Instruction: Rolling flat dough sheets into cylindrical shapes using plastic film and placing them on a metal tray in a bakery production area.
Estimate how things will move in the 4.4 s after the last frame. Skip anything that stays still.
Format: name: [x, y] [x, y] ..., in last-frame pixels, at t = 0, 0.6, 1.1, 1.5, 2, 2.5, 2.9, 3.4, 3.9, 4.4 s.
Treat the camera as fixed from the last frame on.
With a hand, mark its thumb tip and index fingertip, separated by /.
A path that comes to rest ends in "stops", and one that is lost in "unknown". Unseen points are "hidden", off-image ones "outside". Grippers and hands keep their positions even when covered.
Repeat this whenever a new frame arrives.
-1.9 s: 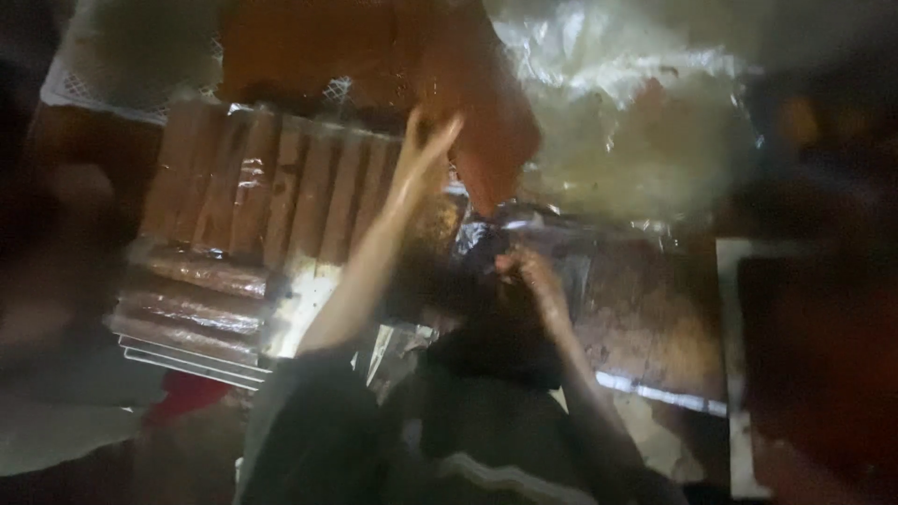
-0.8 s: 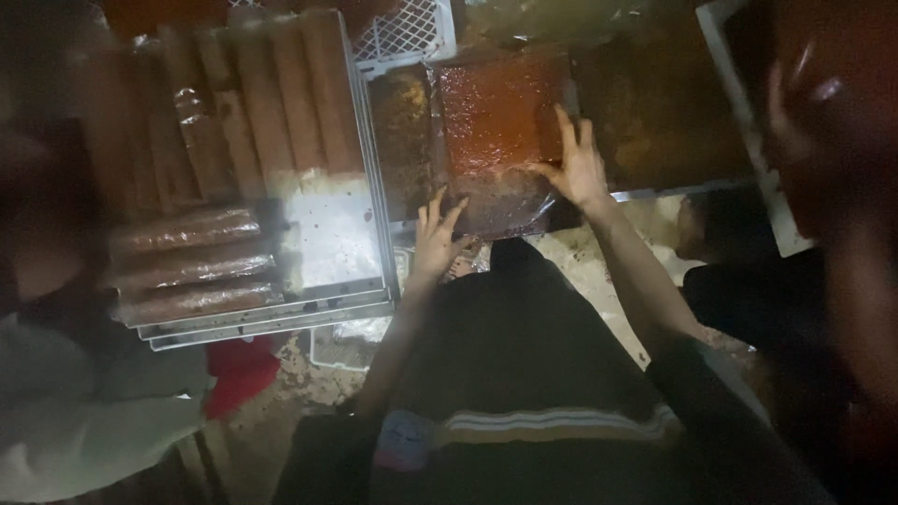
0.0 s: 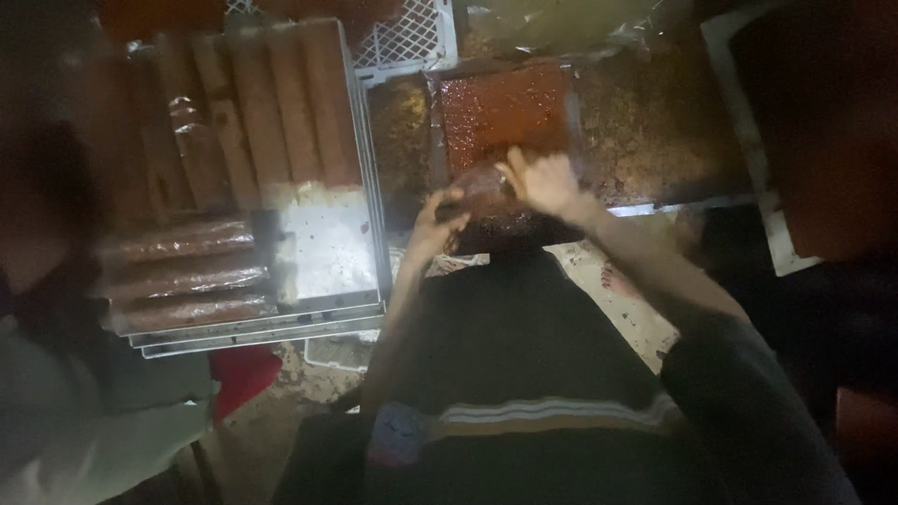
reddish-brown dough sheet: [505, 126] [504, 110] [504, 134] [503, 108] [518, 94] [518, 146] [514, 175] [516, 172] [477, 130] [327, 274]
clear plastic film: [498, 171] [489, 136] [476, 115] [484, 55] [515, 59] [512, 89] [506, 117] [503, 131] [477, 132] [332, 273]
left hand: [466, 215]/[460, 195] [462, 159]/[456, 173] [505, 146]/[509, 132] [522, 120]/[525, 95] [537, 98]/[534, 85] [516, 187]/[521, 160] [492, 192]/[491, 166] [467, 190]/[462, 175] [459, 165]/[449, 154] [299, 240]/[273, 252]
right hand: [500, 171]/[513, 163] [507, 135]/[526, 143] [497, 105]/[521, 108] outside/[524, 22] [538, 165]/[554, 154] [518, 156]/[516, 136] [534, 185]/[523, 160] [538, 154]/[557, 153] [491, 162]/[493, 122] [339, 281]/[292, 213]

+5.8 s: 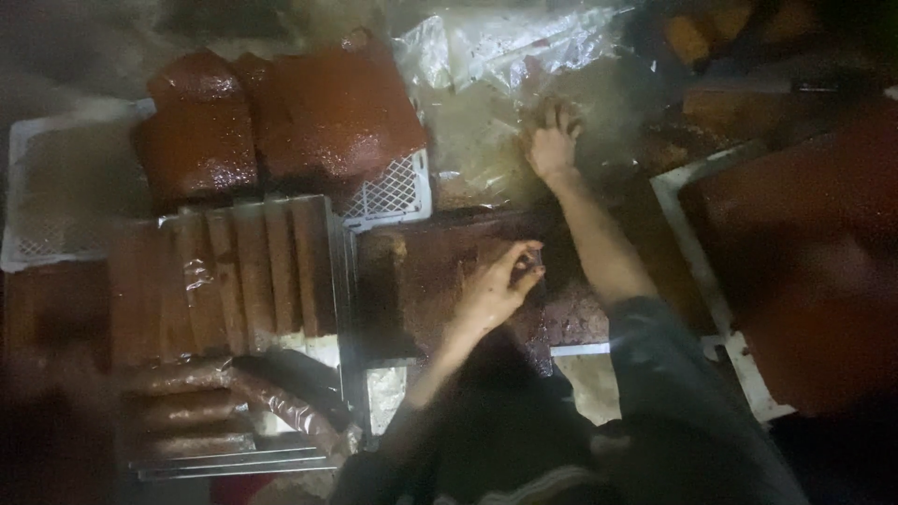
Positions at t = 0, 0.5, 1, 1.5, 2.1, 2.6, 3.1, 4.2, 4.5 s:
clear plastic film: [540, 133] [554, 193] [496, 261] [485, 272] [492, 261] [487, 276] [491, 266] [484, 277] [487, 275]
left hand: [533, 277]/[533, 250] [434, 216]/[389, 191] [432, 240]/[430, 236] [471, 284]/[465, 258] [474, 277]/[454, 250] [468, 281]/[441, 258] [467, 281]/[434, 259] [463, 378]/[448, 370] [441, 393]/[439, 356]
right hand: [520, 136]/[529, 109] [516, 193]/[507, 153] [527, 261]/[530, 255] [472, 297]/[473, 267] [507, 223]/[523, 215] [470, 289]/[484, 257] [464, 268]/[506, 233] [470, 279]/[493, 252] [474, 280]/[494, 253]

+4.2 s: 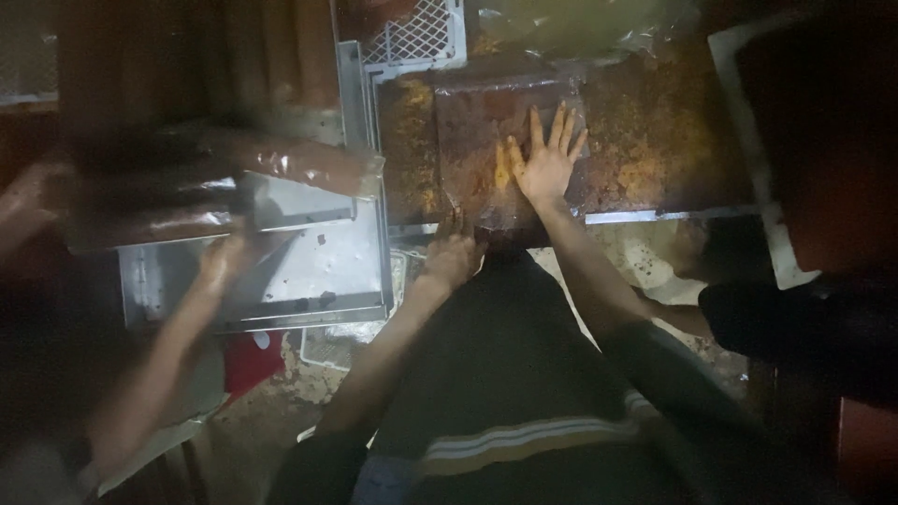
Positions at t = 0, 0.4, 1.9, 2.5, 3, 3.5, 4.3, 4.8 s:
reddish-brown dough sheet: hidden hidden outside [507, 171] [497, 128] [499, 127] [500, 118] [503, 119]
clear plastic film: [508, 157] [512, 154] [509, 157] [509, 157] [500, 199] [504, 200] [488, 159] [495, 161]
left hand: [488, 250]/[469, 247] [467, 262]/[465, 226] outside [438, 185]/[459, 183] [459, 215]/[440, 184] [465, 219]/[465, 214] [463, 169]/[457, 163] [484, 181]/[487, 160]
right hand: [508, 137]/[534, 107] [511, 140]/[535, 111] [513, 154]/[521, 119] [581, 184]/[569, 157] [524, 189]/[550, 138] [494, 227]/[510, 198] [498, 150]/[518, 153] [514, 160]/[525, 161]

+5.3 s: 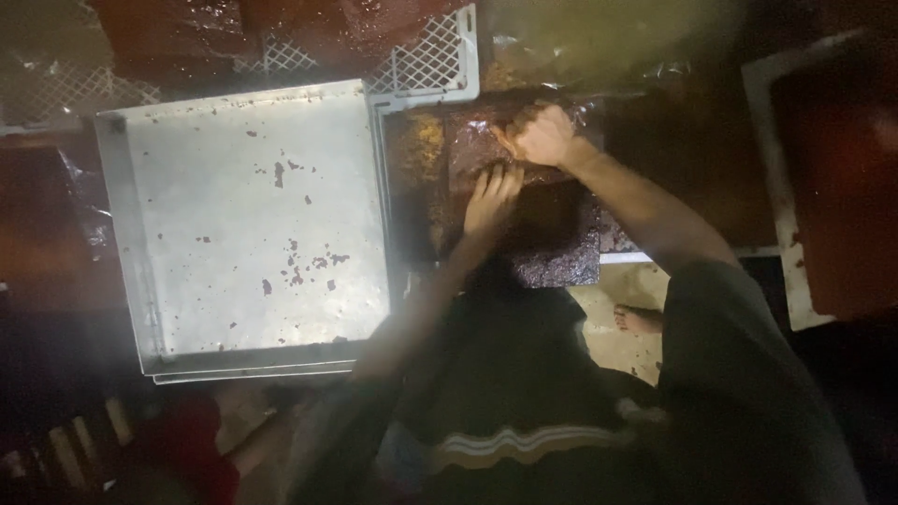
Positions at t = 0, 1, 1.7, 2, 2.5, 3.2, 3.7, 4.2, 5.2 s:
reddish-brown dough sheet: [514, 166] [546, 125] [515, 204] [511, 211] [505, 162] [390, 216] [156, 221] [128, 208] [128, 208]
clear plastic film: [494, 140] [550, 91] [507, 148] [504, 164] [506, 158] [390, 213] [156, 221] [128, 208] [128, 208]
clear plastic film: hidden hidden hidden hidden hidden hidden hidden outside [511, 204]
left hand: [512, 196]/[520, 169] [540, 135]/[543, 116] [503, 222]/[494, 195] [485, 231]/[471, 205] [495, 156]/[481, 135] [430, 200]/[343, 172] [165, 213]/[135, 170] [222, 151]/[218, 127] [464, 160]/[444, 142]
right hand: [510, 141]/[530, 145] [501, 173]/[512, 151] [540, 211]/[529, 190] [550, 216]/[548, 183] [509, 171]/[509, 147] [412, 303]/[434, 251] [513, 26]/outside outside [598, 118]/[573, 127]

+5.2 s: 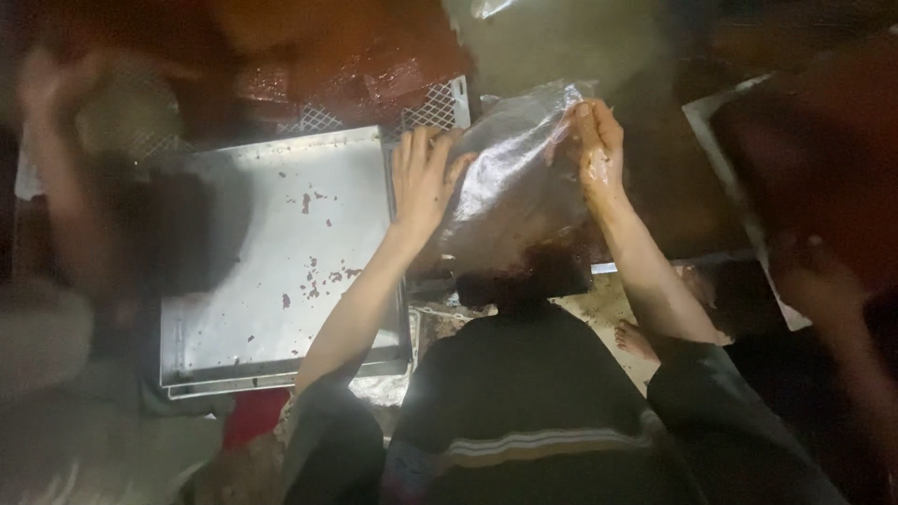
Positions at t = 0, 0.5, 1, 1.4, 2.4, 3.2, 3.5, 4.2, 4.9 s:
reddish-brown dough sheet: hidden hidden hidden hidden hidden [375, 84] [371, 77] [429, 96] [511, 199]
clear plastic film: [512, 175] [498, 149] [422, 33] [463, 175] [509, 192] [507, 195] [515, 202] stops
left hand: [473, 157]/[457, 143] [493, 123]/[483, 124] [314, 35]/[332, 42] [418, 222]/[419, 209] [453, 264]/[449, 260] [458, 254]/[434, 231] [343, 79]/[306, 78] [371, 71]/[382, 57] [452, 207]/[433, 202]
right hand: [572, 105]/[554, 116] [531, 70]/[520, 81] [660, 17]/[679, 26] [526, 174]/[508, 206] [566, 202]/[562, 199] [495, 195]/[503, 169] [489, 189]/[488, 165] [524, 168]/[509, 186] [531, 262]/[563, 205]

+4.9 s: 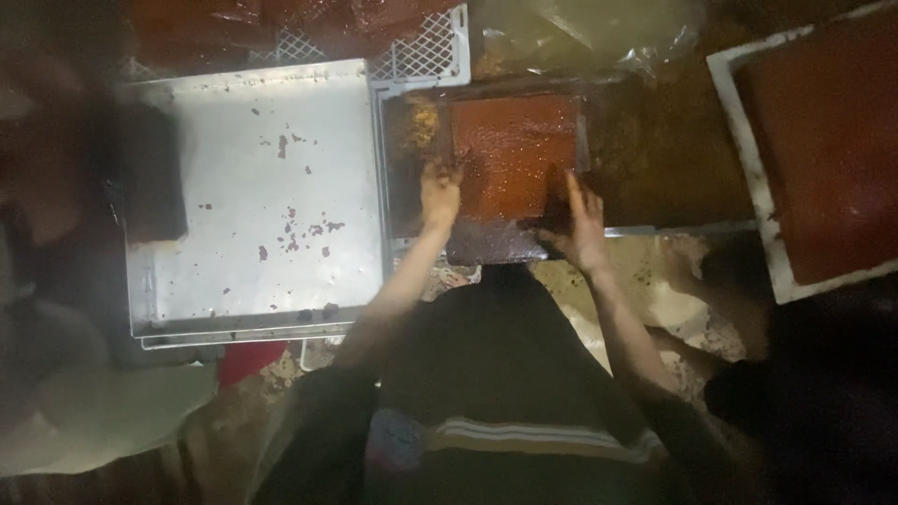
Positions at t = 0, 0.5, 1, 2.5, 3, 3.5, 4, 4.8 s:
reddish-brown dough sheet: [515, 157] [510, 147] [511, 144] [510, 119] [538, 110] [519, 188] [513, 190] [466, 153]
clear plastic film: [508, 227] [505, 222] [499, 197] [498, 66] [532, 65] [505, 128] [511, 144] [465, 147]
left hand: [450, 163]/[429, 156] [468, 243]/[464, 229] [477, 227]/[462, 204] [526, 129]/[532, 106] [560, 116]/[559, 91] [513, 213]/[517, 188] [484, 228]/[477, 183] [471, 155]/[448, 158]
right hand: [531, 227]/[571, 167] [520, 216]/[559, 170] [496, 196]/[514, 196] [528, 39]/[526, 47] [530, 173]/[538, 161] [509, 183]/[508, 170] [535, 206]/[534, 169] [464, 177]/[485, 139]

